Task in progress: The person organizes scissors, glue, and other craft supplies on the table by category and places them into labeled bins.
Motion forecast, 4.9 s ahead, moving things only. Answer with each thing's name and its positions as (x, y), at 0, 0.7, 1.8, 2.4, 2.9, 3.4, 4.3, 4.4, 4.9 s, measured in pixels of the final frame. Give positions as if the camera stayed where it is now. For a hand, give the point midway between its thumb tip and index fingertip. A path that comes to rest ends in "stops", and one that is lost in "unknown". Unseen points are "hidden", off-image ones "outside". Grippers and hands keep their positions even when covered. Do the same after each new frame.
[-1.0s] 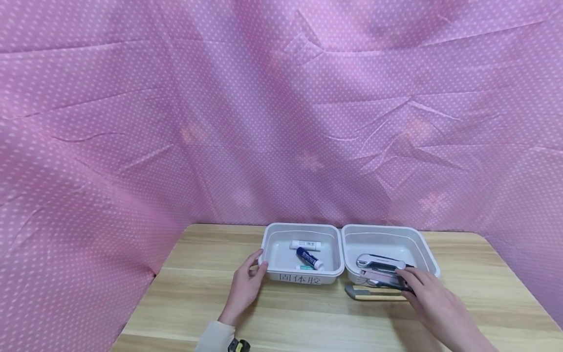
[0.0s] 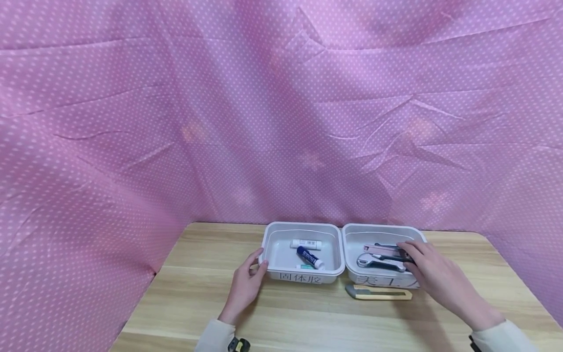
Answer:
pink and black utility knife: (388, 251) (387, 245) (385, 254) (385, 258) (385, 259) (385, 263) stops
right hand: (396, 255) (394, 248) (391, 258) (389, 261) (389, 261) (389, 260) (386, 253) (385, 253) (384, 260)

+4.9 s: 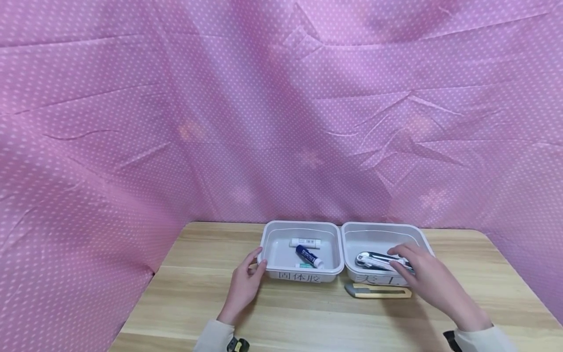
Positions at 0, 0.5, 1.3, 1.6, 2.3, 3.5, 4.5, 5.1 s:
right hand: (384, 258) (382, 271) (381, 288) (378, 291) (381, 293) (385, 300) (387, 311) (383, 302)

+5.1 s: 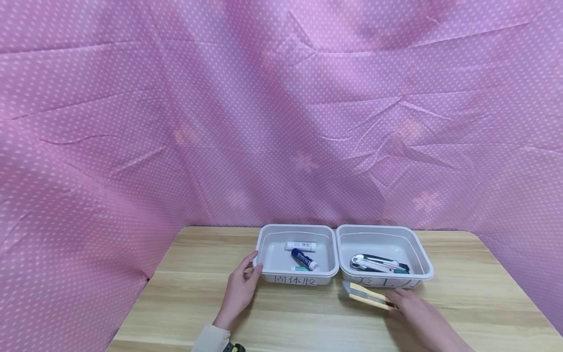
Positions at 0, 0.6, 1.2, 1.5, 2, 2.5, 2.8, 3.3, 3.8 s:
yellow utility knife with gray tip: (375, 297) (376, 287) (385, 266) (390, 253) (382, 242) (383, 244) (384, 248) (380, 254) (381, 254)
right hand: (378, 304) (383, 293) (395, 275) (399, 262) (392, 249) (387, 251) (388, 256) (385, 262) (386, 262)

